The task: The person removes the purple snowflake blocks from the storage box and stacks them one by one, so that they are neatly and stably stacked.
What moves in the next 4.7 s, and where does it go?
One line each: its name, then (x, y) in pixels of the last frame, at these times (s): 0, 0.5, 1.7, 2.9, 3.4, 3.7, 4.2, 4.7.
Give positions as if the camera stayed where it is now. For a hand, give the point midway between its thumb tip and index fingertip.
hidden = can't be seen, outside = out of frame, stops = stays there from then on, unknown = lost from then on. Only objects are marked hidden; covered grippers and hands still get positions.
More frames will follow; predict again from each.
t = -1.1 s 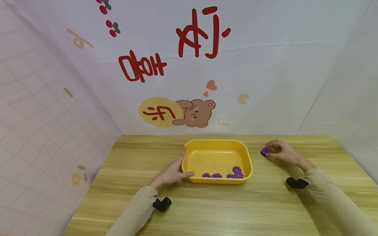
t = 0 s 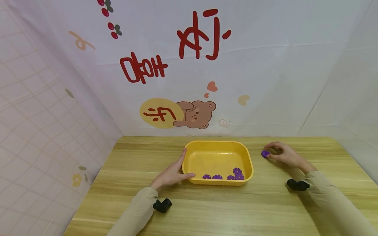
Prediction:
right hand: (268, 153) (265, 146) (239, 150) (215, 171) (209, 179) (207, 182) (205, 178) (204, 177)

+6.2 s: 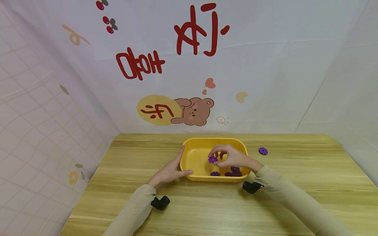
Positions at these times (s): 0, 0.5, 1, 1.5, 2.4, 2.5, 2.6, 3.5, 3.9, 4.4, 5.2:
purple snowflake block: (213, 159) (225, 158) (235, 149) (246, 141) (260, 143) (260, 143) (260, 144) (263, 149) stops
right hand: (212, 162) (225, 161) (236, 152) (247, 142) (260, 144) (260, 145) (261, 145) (263, 151) (264, 151) (263, 150) (253, 146)

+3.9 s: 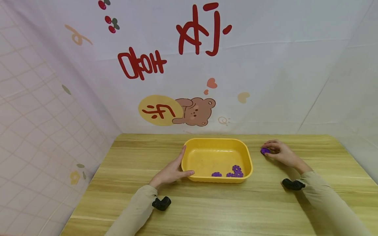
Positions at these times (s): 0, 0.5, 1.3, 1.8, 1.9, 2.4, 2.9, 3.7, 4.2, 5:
right hand: (265, 152) (265, 150) (255, 147) (247, 150) (245, 151) (236, 159) (228, 166) (216, 178) (214, 180) (211, 174)

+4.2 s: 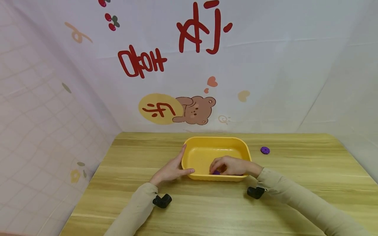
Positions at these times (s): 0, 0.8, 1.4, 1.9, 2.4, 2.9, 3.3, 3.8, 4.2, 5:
purple snowflake block: (216, 172) (212, 169) (214, 163) (224, 156) (237, 149) (247, 146) (255, 146) (261, 149) (266, 149) (266, 149)
right hand: (214, 178) (211, 172) (213, 166) (223, 159) (236, 151) (247, 147) (253, 148) (260, 150) (267, 150) (266, 150)

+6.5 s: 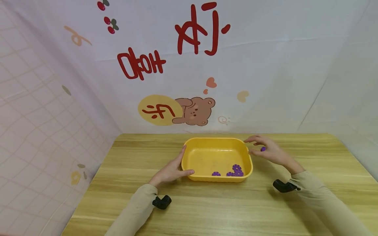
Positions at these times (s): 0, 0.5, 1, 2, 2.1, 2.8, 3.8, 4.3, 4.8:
purple snowflake block: (216, 174) (216, 174) (216, 174) (217, 174) (217, 173) (213, 169) (213, 169) (211, 168) (213, 161)
right hand: (249, 147) (238, 154) (225, 163) (215, 179) (214, 179) (212, 173) (212, 172) (210, 172) (213, 164)

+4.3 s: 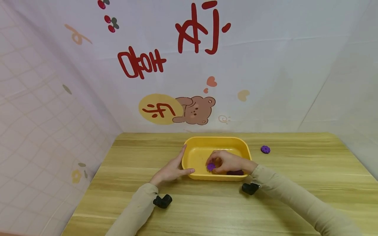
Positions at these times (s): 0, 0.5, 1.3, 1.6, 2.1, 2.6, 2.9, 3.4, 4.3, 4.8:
purple snowflake block: (211, 167) (213, 160) (228, 150) (237, 145) (251, 143) (262, 142) (265, 144) (266, 147) stops
right hand: (210, 170) (213, 163) (228, 152) (237, 148) (252, 144) (263, 144) (265, 145) (267, 148) (267, 149) (265, 141)

